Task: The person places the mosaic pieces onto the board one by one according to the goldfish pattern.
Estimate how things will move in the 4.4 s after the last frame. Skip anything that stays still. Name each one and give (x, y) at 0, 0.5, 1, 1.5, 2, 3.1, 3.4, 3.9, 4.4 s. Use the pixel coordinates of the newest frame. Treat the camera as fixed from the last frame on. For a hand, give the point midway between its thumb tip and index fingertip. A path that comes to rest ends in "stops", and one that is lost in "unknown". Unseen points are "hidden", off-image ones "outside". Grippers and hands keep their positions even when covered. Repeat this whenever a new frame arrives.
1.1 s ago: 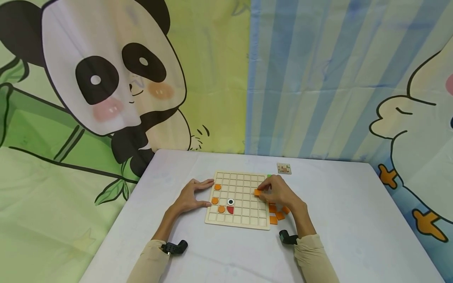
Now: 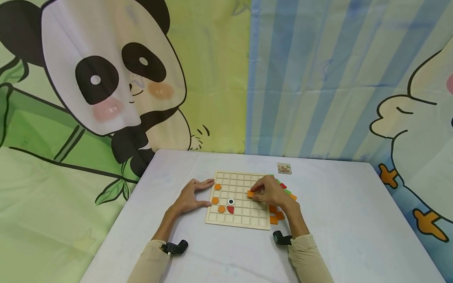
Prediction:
orange square tile: (251, 194) (246, 195) (243, 195) (240, 194) (237, 194) (233, 194) stops
right hand: (250, 196) (245, 196) (242, 196) (239, 196) (236, 195) (232, 195) stops

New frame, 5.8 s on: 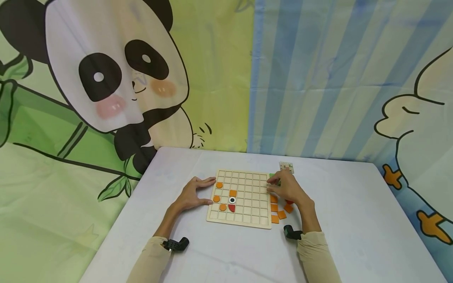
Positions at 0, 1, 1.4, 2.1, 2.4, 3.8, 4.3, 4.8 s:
red quarter-circle tile: (284, 185) (284, 185) (283, 185) (283, 185) (285, 182) (261, 180) (253, 181) (245, 182)
right hand: (265, 186) (279, 186) (281, 186) (282, 186) (284, 183) (262, 179) (255, 180) (247, 181)

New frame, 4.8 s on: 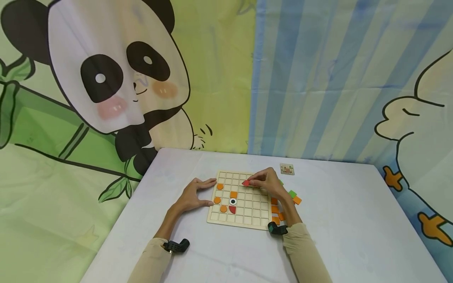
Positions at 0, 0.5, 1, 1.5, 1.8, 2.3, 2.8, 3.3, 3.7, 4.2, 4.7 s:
red quarter-circle tile: (246, 183) (238, 186) (235, 187) stops
right hand: (248, 182) (239, 184) (235, 185) (233, 187) (233, 187) (232, 187) (246, 186) (268, 193) (275, 199) stops

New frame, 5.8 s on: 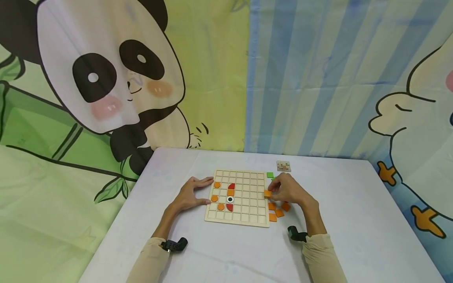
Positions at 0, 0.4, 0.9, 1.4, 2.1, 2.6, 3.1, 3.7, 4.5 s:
orange square tile: (268, 194) (263, 196) (256, 200) (249, 203) (240, 207) (238, 208) stops
right hand: (268, 196) (263, 199) (256, 202) (249, 206) (241, 209) (238, 210) (236, 211) (236, 210) (257, 206)

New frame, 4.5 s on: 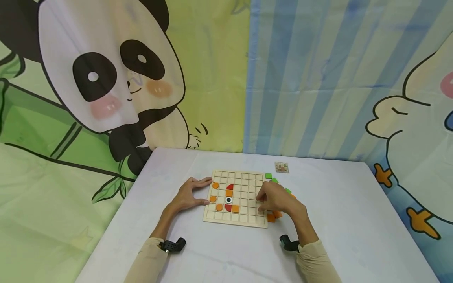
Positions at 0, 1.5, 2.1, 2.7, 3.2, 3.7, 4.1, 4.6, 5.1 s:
orange square tile: hidden (273, 207) (273, 207) (273, 205) (272, 204) (267, 204) (262, 204) (256, 203) (252, 202)
right hand: (255, 207) (274, 208) (275, 208) (276, 207) (274, 206) (269, 206) (264, 205) (258, 204) (252, 204)

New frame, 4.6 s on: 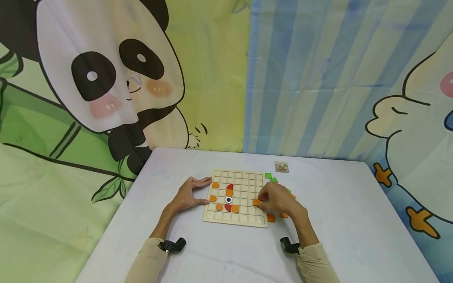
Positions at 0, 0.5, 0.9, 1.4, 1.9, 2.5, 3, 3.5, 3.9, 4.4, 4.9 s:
orange square tile: (256, 203) (252, 202) (248, 201) (242, 201) (238, 200) stops
right hand: (258, 204) (252, 204) (248, 204) (243, 204) (239, 203) (236, 203) (238, 202) (253, 206) (267, 212) (273, 220) (274, 220)

